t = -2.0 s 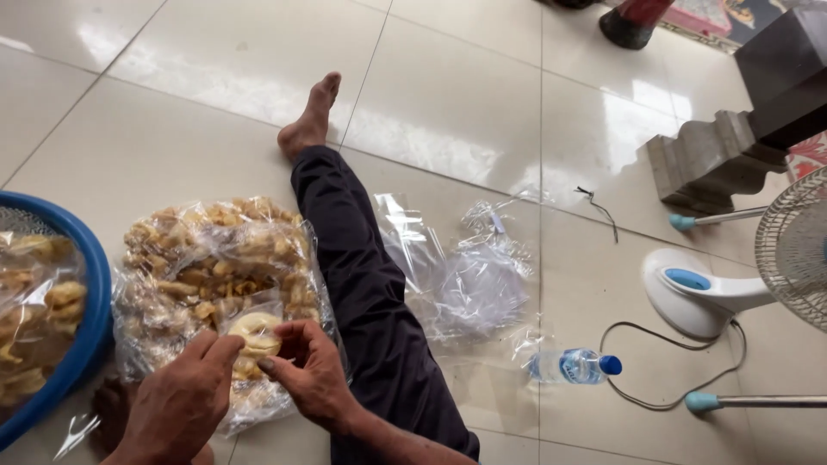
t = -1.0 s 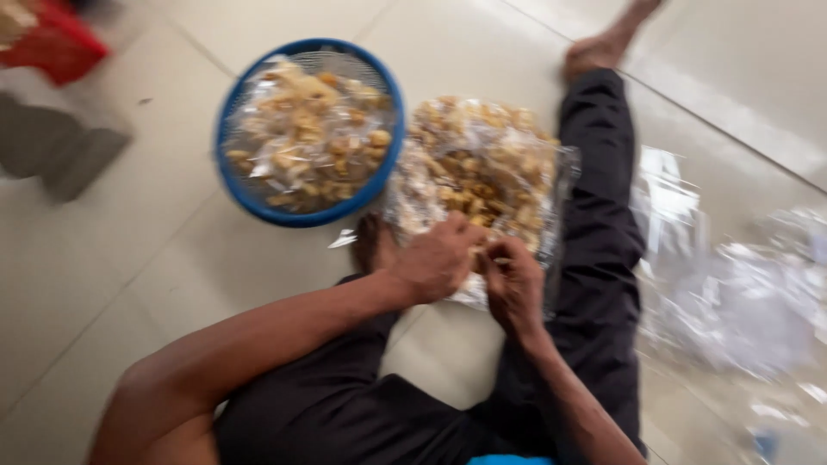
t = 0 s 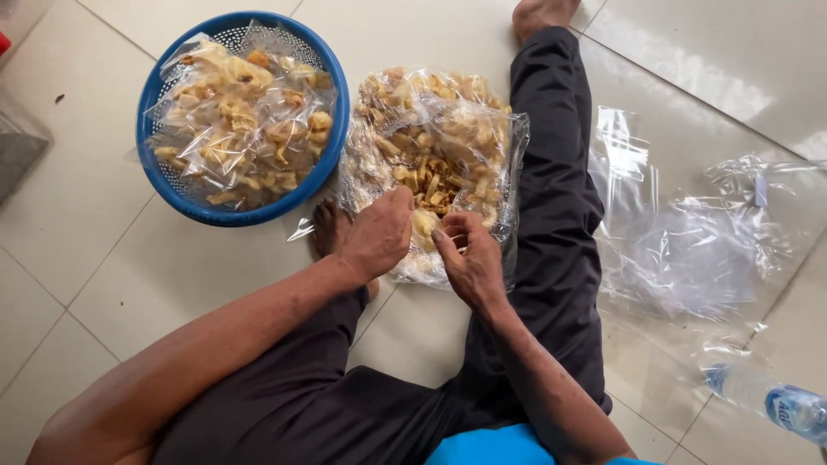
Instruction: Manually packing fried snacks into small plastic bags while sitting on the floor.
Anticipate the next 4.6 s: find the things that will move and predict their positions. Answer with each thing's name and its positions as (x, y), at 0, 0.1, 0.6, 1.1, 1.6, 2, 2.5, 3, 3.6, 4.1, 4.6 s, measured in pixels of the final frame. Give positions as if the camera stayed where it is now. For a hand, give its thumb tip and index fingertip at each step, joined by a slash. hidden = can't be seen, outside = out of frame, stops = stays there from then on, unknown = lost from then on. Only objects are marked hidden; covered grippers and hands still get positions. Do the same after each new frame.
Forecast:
small clear plastic bag of snacks: (423, 232) (423, 232) (427, 220) (422, 248) (417, 245) (415, 238) (412, 235) (410, 242) (396, 234) (404, 230) (449, 246)
small golden fried snack piece: hidden hidden hidden hidden hidden hidden hidden hidden hidden (448, 204) (457, 235)
left hand: (409, 216)/(409, 209) (412, 219)/(412, 213) (405, 226)/(396, 230) (408, 236)/(419, 231) (405, 243)/(392, 244) (406, 237)/(387, 257) (402, 228)/(389, 254) (384, 239)/(398, 231) (397, 220)/(383, 229) (394, 217)/(396, 204) (438, 227)/(433, 227)
right hand: (433, 233)/(446, 221) (435, 234)/(436, 233) (421, 242)/(418, 247) (428, 238)/(426, 243) (417, 247)/(424, 233) (411, 244)/(419, 219) (403, 253)/(419, 225) (435, 193)/(434, 194) (418, 195)/(425, 177) (452, 225)/(458, 185) (463, 261)/(458, 239)

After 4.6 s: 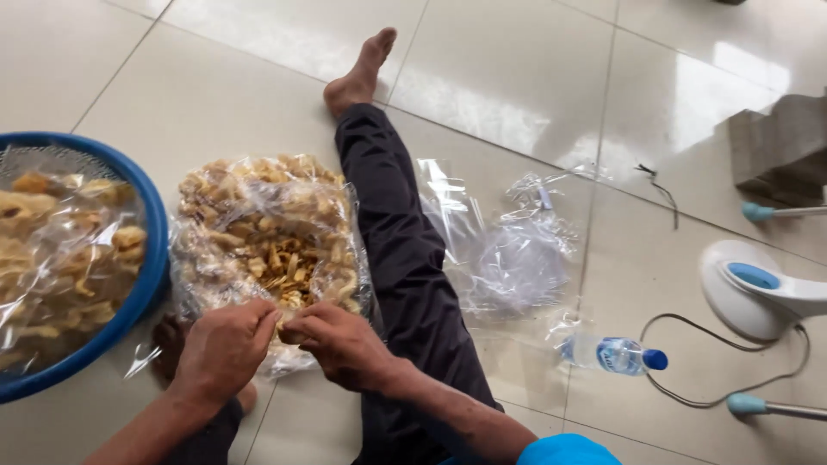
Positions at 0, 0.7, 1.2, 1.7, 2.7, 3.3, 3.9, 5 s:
small clear plastic bag of snacks: (283, 336) (249, 358) (247, 353) (255, 347) outside (44, 172) stops
left hand: (272, 318)/(267, 318) (264, 322)/(257, 333) (259, 311)/(261, 317) (279, 317)/(263, 314) (12, 212)/(34, 228) (214, 367)/(146, 314) (331, 368)/(325, 344) (325, 368)/(330, 341)
right hand: (303, 345)/(287, 327) (284, 346)/(270, 329) (282, 322)/(278, 315) (279, 313)/(265, 313) (326, 290)/(323, 284) (446, 247)/(450, 238) (442, 209)/(466, 187) (473, 209)/(476, 216)

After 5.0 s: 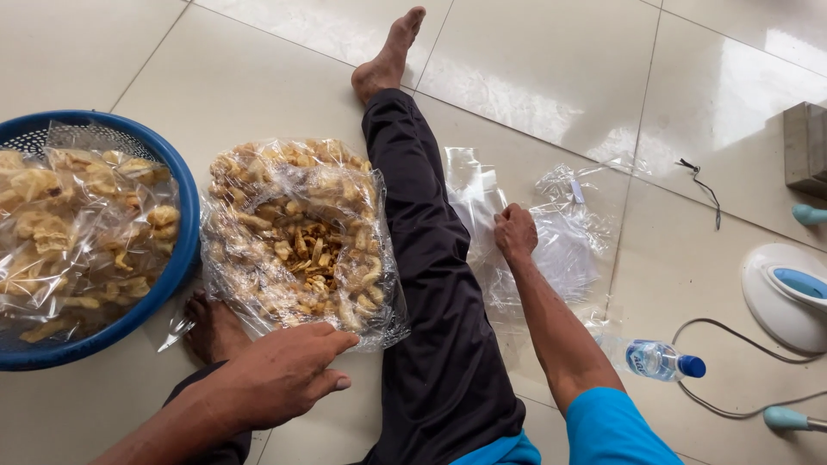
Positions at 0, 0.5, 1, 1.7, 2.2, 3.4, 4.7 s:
small clear plastic bag: (483, 207) (476, 204) (543, 221) (437, 290) (403, 306) (377, 306) (328, 271)
left hand: (344, 380)/(349, 351) (340, 387)/(347, 359) (349, 394)/(359, 360) (416, 325)/(395, 263) (384, 309)/(369, 314) (337, 301)/(342, 312) (313, 274)/(322, 270)
right hand: (499, 215)/(502, 222) (480, 212)/(485, 219) (546, 204)/(558, 212) (472, 265)/(489, 269) (439, 262)/(440, 250) (421, 291)/(394, 282) (519, 215)/(516, 217)

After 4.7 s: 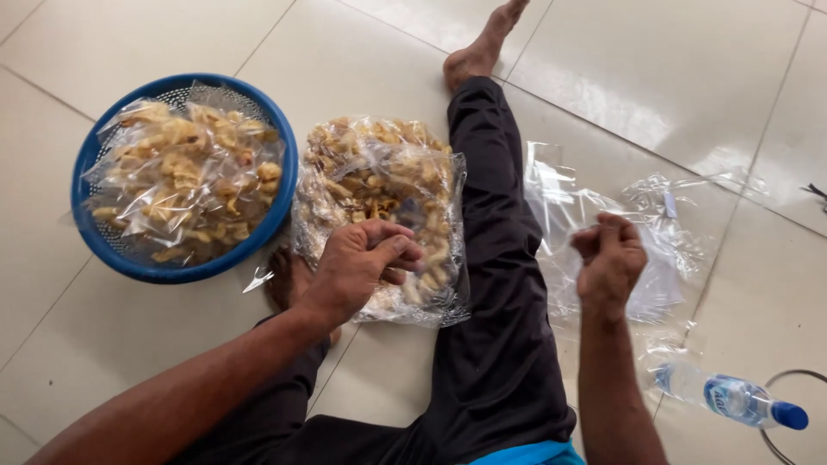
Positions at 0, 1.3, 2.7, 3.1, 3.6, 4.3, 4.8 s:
small clear plastic bag: (416, 239) (421, 291) (422, 276) (417, 267) (397, 222) (429, 233) (412, 260)
left hand: (404, 238)/(411, 237) (400, 269)/(406, 266) (413, 266)/(420, 261) (406, 266)/(413, 262) (419, 269)/(422, 260) (416, 273)/(424, 268) (392, 252)/(403, 264)
right hand: (611, 217)/(608, 219) (429, 263)/(435, 258) (430, 259)/(424, 269) (428, 265)/(423, 261) (417, 268)/(428, 268) (425, 272)/(428, 265) (418, 264)/(417, 237)

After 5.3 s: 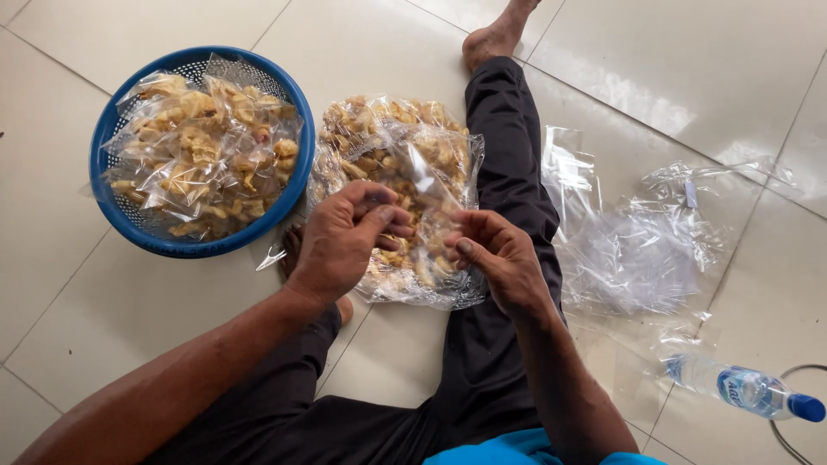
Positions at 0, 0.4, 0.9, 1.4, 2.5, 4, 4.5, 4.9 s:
small clear plastic bag: (426, 207) (428, 199) (431, 208) (423, 258) (433, 244) (412, 238) (404, 233) (387, 215)
left hand: (386, 206)/(394, 199) (387, 199)/(389, 195) (395, 212)/(411, 203) (426, 249)/(424, 260) (428, 211)/(410, 220) (392, 226)/(389, 209) (380, 215)/(405, 224) (366, 202)/(378, 201)
right hand: (454, 241)/(453, 215) (469, 228)/(464, 221) (473, 217)/(460, 230) (409, 246)/(423, 234) (429, 229)/(435, 228) (427, 223)/(430, 220) (412, 220)/(419, 220) (405, 194)/(400, 191)

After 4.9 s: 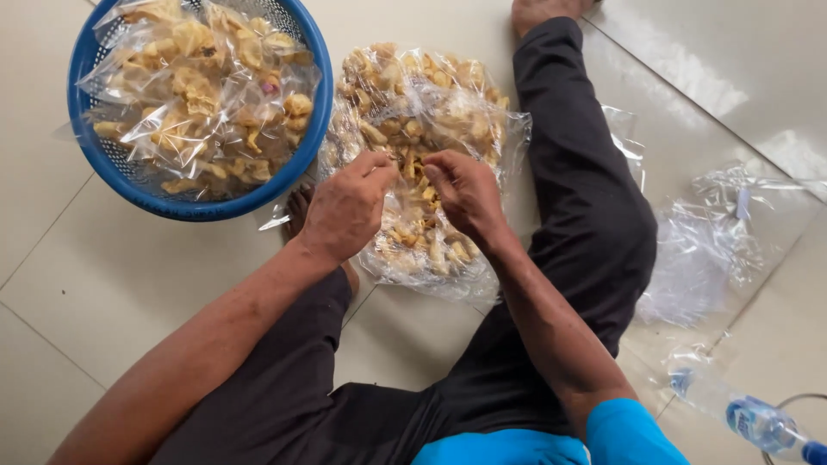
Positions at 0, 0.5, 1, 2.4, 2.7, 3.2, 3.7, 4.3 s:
small clear plastic bag: (404, 194) (385, 203) (397, 219) (399, 206) (395, 204) (412, 224) (428, 229) (427, 226)
left hand: (382, 182)/(395, 181) (368, 186)/(383, 177) (382, 199)/(390, 194) (390, 189)/(388, 194) (379, 185)/(383, 184) (412, 203)/(408, 191) (422, 208)/(425, 192) (419, 211)/(418, 212)
right hand: (426, 169)/(421, 163) (437, 199)/(433, 189) (439, 203)/(430, 193) (438, 162)/(437, 163) (430, 175)/(432, 171) (445, 210)/(432, 199) (433, 209)/(436, 197) (429, 208)/(441, 200)

